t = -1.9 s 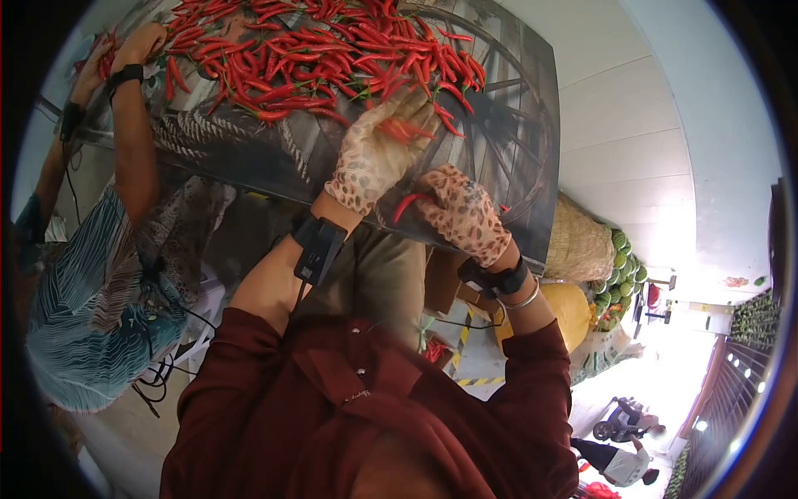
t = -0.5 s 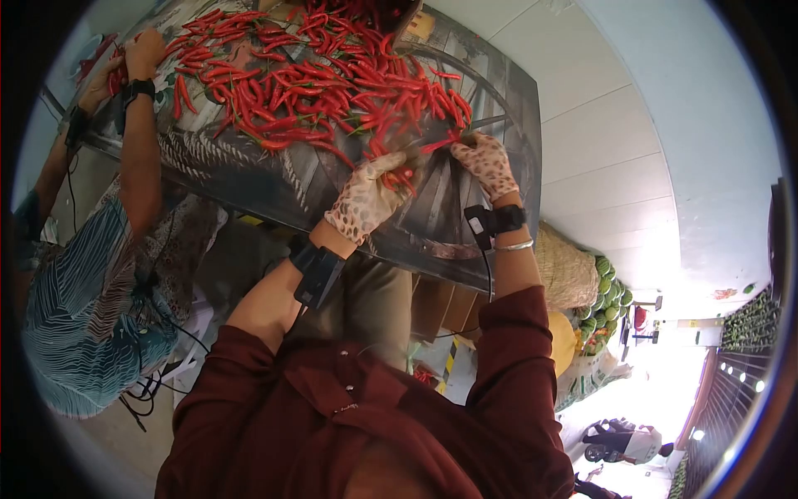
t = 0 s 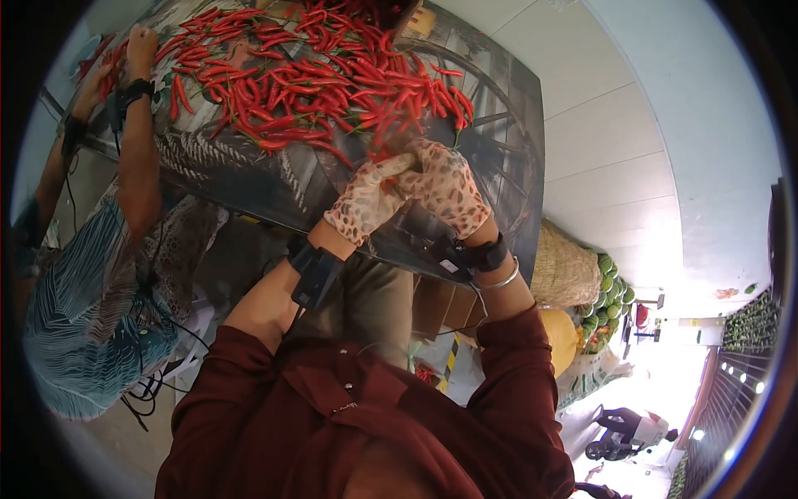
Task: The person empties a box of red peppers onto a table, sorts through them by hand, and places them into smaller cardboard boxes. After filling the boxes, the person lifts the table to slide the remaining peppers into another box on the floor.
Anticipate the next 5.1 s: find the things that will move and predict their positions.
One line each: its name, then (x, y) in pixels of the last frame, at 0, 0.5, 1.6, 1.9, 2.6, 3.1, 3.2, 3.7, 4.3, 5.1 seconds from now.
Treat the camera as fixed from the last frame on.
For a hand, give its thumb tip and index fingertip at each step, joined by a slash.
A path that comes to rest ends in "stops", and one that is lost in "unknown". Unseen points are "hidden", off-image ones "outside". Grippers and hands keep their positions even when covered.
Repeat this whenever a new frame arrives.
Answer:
bunch of red chili peppers: (390, 183) (402, 177) (403, 184) (408, 180) (403, 171) (424, 165) (434, 170) (523, 284) (478, 339) hidden
right hand: (402, 172)/(402, 152) (451, 109)/(475, 96) (416, 175)/(420, 162) (441, 155)/(437, 153) (388, 194)/(391, 159) (405, 172)/(404, 163) (422, 167)/(418, 160) (520, 288)/(516, 273) (471, 336)/(470, 338) (485, 314)/(480, 315)

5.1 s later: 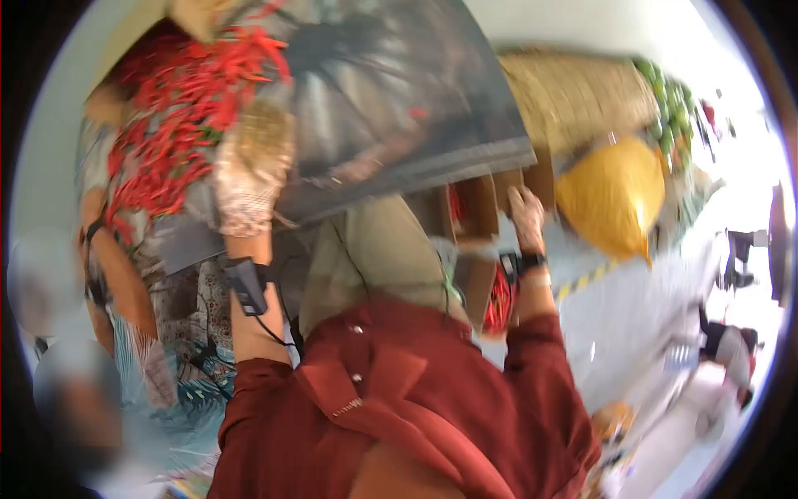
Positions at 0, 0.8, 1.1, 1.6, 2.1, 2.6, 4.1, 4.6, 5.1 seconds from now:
cluster of red chili peppers: hidden (234, 61) (239, 50) (296, 9) (304, 11) (283, 17) (324, 11) stops
left hand: (232, 128)/(251, 104) (227, 142)/(245, 129) (230, 140)/(250, 128) (232, 140)/(248, 131) (232, 141)/(249, 131) (236, 140)/(252, 130) (242, 133)/(258, 119) (230, 137)/(246, 123) (232, 141)/(246, 131)
right hand: (514, 189)/(512, 192) (272, 70)/(288, 44) (243, 66)/(258, 23) (326, 7)/(338, 3) outside (258, 10)/outside (334, 122)/(338, 95) (532, 256)/(531, 243) (442, 157)/(437, 149)

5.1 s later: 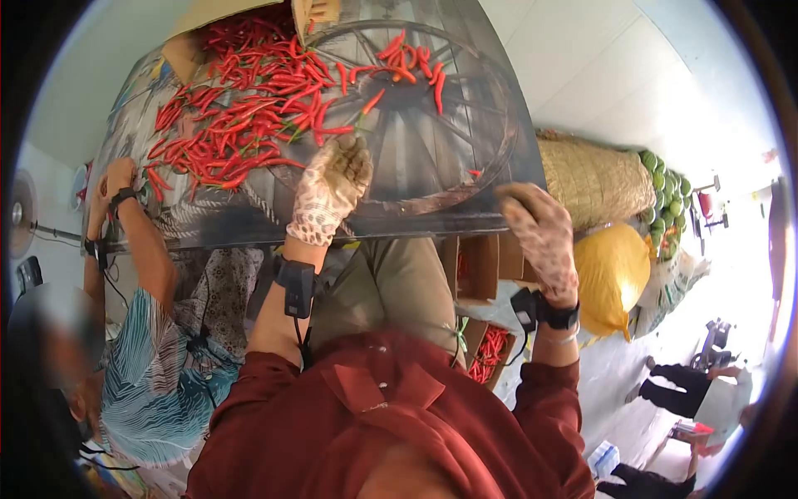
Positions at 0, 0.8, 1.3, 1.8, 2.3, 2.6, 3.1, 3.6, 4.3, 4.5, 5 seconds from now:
cluster of red chili peppers: (411, 62) (411, 62) (400, 64) (385, 53) (390, 51) (372, 49) (375, 58) (371, 59) (388, 61) (380, 55) (397, 56)
left hand: (325, 144)/(342, 140) (320, 153)/(341, 148) (297, 159)/(319, 153) (299, 160)/(318, 153) stops
right hand: (509, 206)/(504, 200) (319, 121)/(315, 97) (388, 109)/(375, 90) (393, 82)/(384, 56) (295, 104)/(288, 80) (367, 90)/(355, 74) (433, 87)/(418, 84) (409, 64)/(404, 56) (422, 89)/(416, 81) (408, 106)/(398, 87) (406, 93)/(397, 79)

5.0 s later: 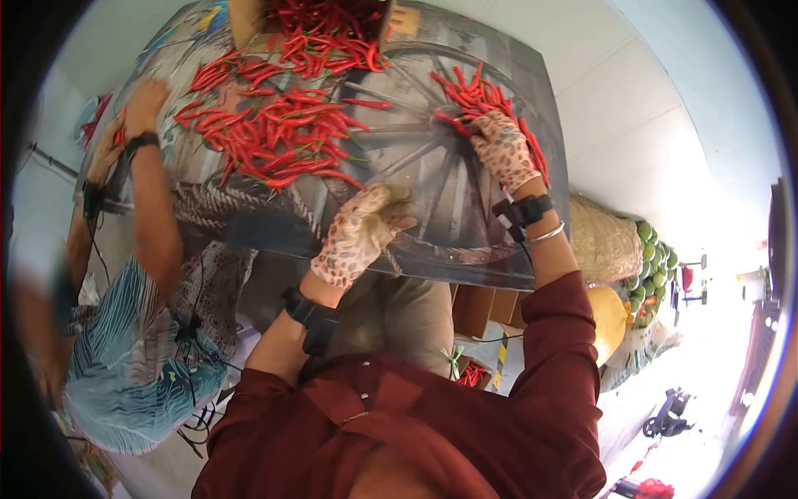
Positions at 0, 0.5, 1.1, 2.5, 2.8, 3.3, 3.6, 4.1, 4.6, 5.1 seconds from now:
cluster of red chili peppers: (486, 107) (488, 118) (481, 112) (503, 118) stops
left hand: (375, 190)/(395, 190) (365, 200)/(389, 205) (338, 194)/(362, 196) (341, 195)/(364, 195) (342, 195)/(365, 195) (325, 213)/(332, 200) (323, 212)/(326, 201) (323, 216)/(329, 199) (323, 220)/(332, 199) (329, 219)/(335, 202)
right hand: (474, 140)/(469, 124) (315, 139)/(307, 100) (439, 136)/(442, 109) (454, 137)/(444, 115) (478, 155)/(468, 133) (436, 157)/(426, 128) (329, 176)/(314, 143) (409, 129)/(409, 113) (304, 179)/(284, 140) (373, 105)/(369, 92)

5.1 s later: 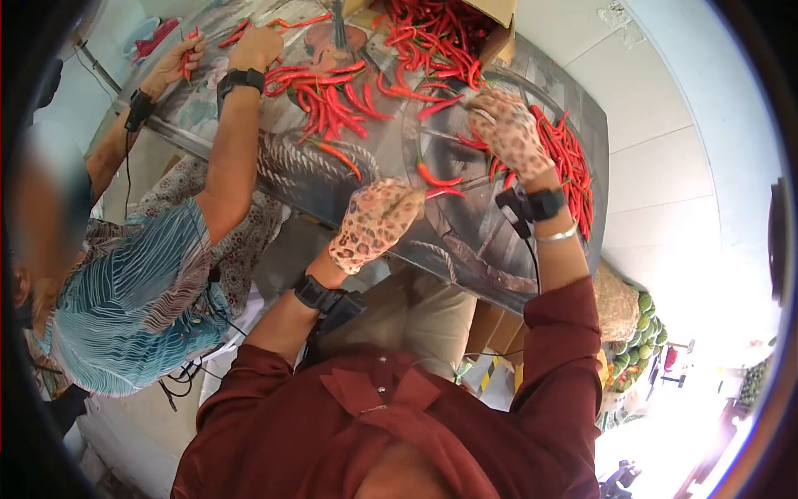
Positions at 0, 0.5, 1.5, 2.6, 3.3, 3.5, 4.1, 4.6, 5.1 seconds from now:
handful of red chili peppers: hidden hidden (331, 107) (331, 107) (485, 141) (477, 149) (477, 149) (477, 149) (512, 152)
left hand: (409, 213)/(419, 199) (402, 209)/(413, 195) (359, 169)/(361, 157) (317, 161)/(298, 108) (468, 179)/(483, 154) (433, 160)/(447, 126) (337, 121)/(323, 112) (395, 124)/(378, 76) (515, 156)/(514, 123)
right hand: (475, 120)/(473, 107) (452, 94)/(452, 87) (569, 365)/(575, 364) (435, 245)/(427, 219) (534, 165)/(515, 154) (536, 168)/(516, 158) (543, 166)/(522, 152) stops

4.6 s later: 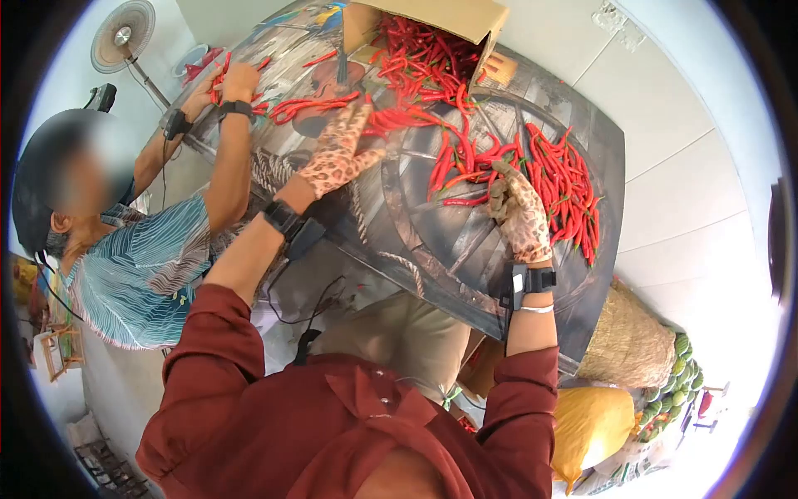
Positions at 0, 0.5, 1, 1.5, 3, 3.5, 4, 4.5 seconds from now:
handful of red chili peppers: (451, 160) (486, 165) (468, 188) stops
handful of red chili peppers: hidden hidden hidden (427, 59) (427, 59) (434, 50) (439, 81) (425, 141)
left hand: (376, 146)/(361, 104) (499, 172)/(500, 140) (475, 111)/(464, 77) (452, 132)/(453, 112) (446, 93)/(453, 81) (456, 73)/(454, 63) (450, 80)/(455, 64) (410, 132)/(447, 121)

